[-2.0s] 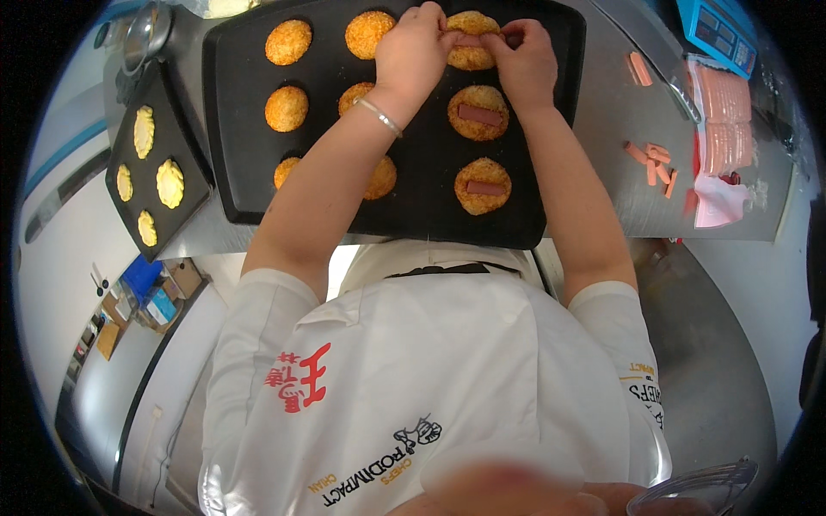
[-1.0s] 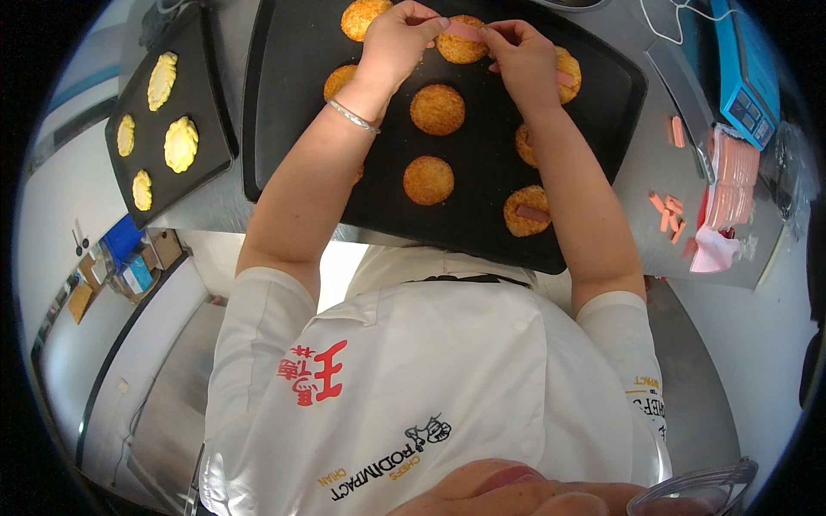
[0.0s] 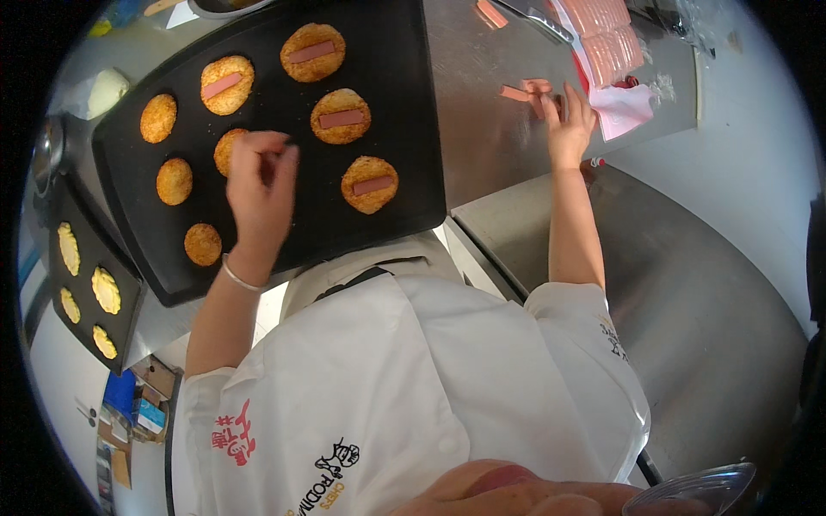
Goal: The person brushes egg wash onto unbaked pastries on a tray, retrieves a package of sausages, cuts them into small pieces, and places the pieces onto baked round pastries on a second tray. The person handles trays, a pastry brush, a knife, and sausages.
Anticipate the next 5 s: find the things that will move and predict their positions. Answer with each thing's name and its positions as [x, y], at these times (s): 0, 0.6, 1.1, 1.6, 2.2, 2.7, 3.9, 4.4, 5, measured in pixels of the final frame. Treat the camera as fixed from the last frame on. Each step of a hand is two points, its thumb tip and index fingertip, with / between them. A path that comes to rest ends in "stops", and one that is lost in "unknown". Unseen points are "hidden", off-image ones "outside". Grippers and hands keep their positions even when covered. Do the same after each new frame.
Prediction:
pink sausage slice: hidden hidden hidden hidden hidden [278, 220] [262, 213] [261, 221] [261, 221]
left hand: [290, 151]/[282, 143] [456, 184]/[459, 166] [430, 219]/[430, 201] [268, 269]/[269, 256] [280, 270]/[279, 248] [256, 227]/[259, 221] [255, 225]/[267, 213] [226, 153]/[224, 151] [224, 159]/[216, 150]
right hand: [543, 99]/[566, 83] [503, 88]/[515, 75] [507, 65]/[509, 59] [509, 71]/[513, 62] [291, 272]/[288, 267] [288, 220]/[289, 213] [264, 203]/[258, 189] [254, 137]/[262, 127] [267, 131]/[275, 118]

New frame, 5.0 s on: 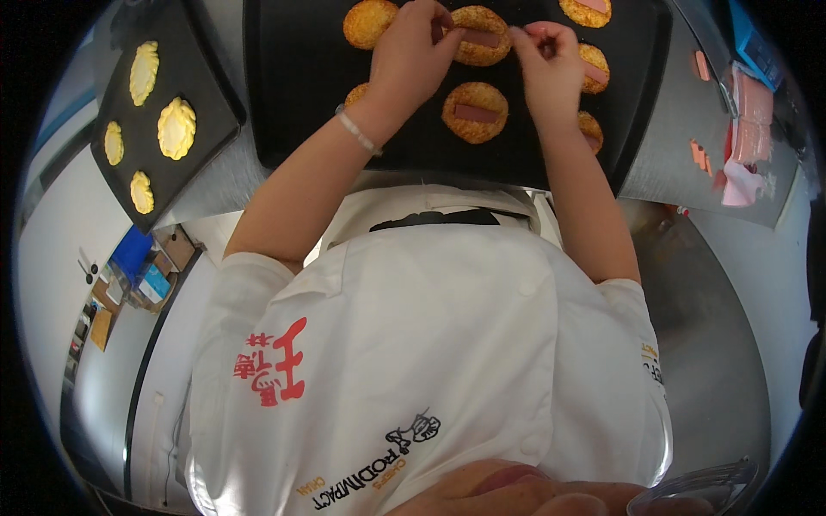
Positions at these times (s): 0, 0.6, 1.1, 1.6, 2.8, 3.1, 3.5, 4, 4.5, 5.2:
pink sausage slice: hidden [389, 143] [369, 115] stops
pink sausage slice: hidden hidden hidden hidden hidden hidden [700, 139] [425, 127] [379, 56] [389, 23]
left hand: [458, 33]/[445, 20] [380, 133]/[380, 123] [359, 107]/[359, 97] [359, 96]/[345, 89] [433, 148]/[437, 135] [438, 154]/[443, 140] [456, 150]/[466, 135] [420, 112]/[430, 111] [340, 40]/[349, 33] [361, 21]/[358, 16]
right hand: [514, 37]/[526, 31] [414, 137]/[407, 129] [390, 106]/[398, 102] [405, 98]/[413, 82] [693, 131]/[699, 137] [695, 124]/[694, 125] [733, 155]/[734, 143] [552, 92]/[539, 67] [401, 53]/[401, 46] [399, 19]/[412, 15]

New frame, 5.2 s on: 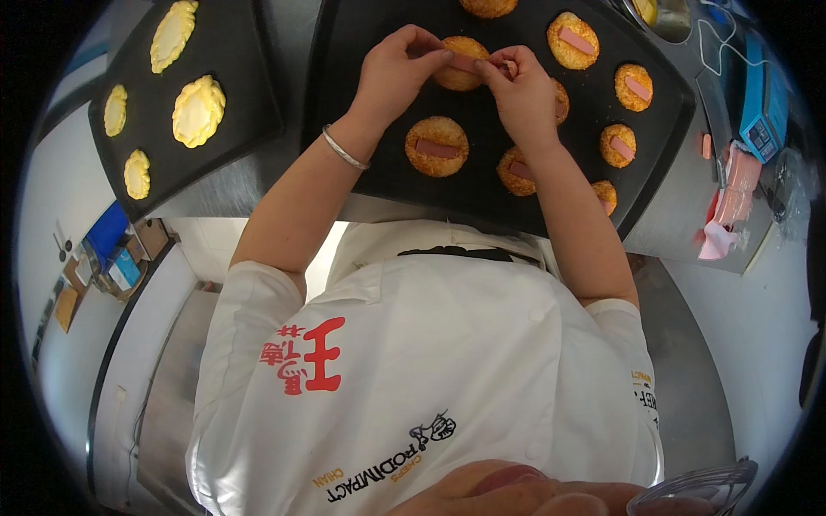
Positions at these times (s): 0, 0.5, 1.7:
left hand: [447, 54]/[440, 46] [444, 50]/[432, 35] outside
right hand: [481, 64]/[491, 62] [474, 72]/[486, 63] outside

